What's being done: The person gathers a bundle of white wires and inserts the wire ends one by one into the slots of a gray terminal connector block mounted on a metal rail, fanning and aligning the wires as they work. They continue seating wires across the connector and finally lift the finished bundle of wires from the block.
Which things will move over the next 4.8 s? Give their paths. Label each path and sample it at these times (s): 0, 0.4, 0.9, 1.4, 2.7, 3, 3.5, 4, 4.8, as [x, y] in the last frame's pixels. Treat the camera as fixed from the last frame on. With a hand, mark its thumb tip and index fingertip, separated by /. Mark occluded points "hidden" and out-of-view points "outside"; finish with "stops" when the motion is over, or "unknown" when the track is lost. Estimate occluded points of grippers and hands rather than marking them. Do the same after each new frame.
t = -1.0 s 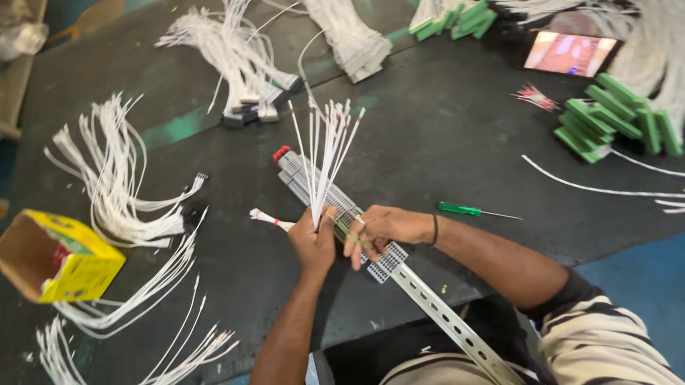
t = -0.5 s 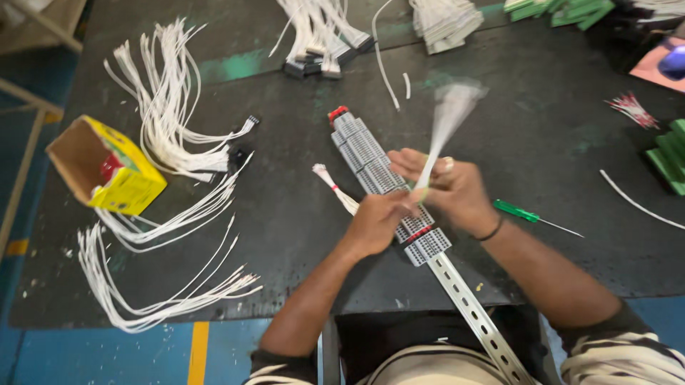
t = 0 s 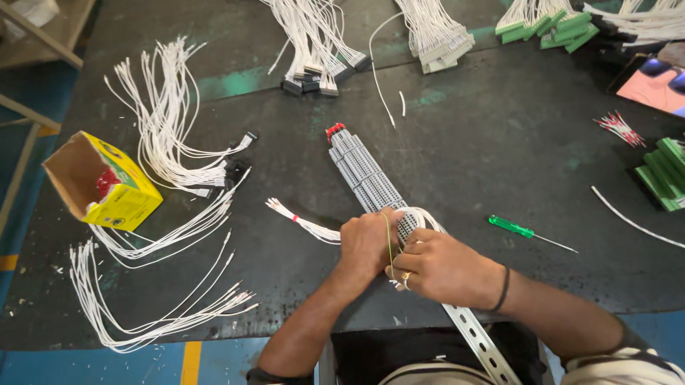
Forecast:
bundle of white wires: [405, 214] [395, 192] [340, 205] [409, 220] [456, 227] [435, 191] [448, 180] [446, 211] outside
green rubber band: [390, 246] [380, 239] [383, 223] [412, 243] [417, 230] [408, 205] hidden hidden outside
left hand: [401, 215]/[391, 222] [389, 198]/[384, 209] [363, 207]/[373, 196] [404, 244]/[407, 236] [416, 240]/[422, 230] [419, 233]/[420, 197] [379, 235]/[378, 226] [449, 228]/[440, 215] outside
right hand: [406, 288]/[386, 272] [416, 286]/[397, 271] [422, 222]/[401, 209] [399, 258]/[393, 222] [491, 160]/[475, 174] [440, 191]/[419, 172] [436, 190]/[411, 189] [455, 218]/[420, 185] outside/[472, 383]

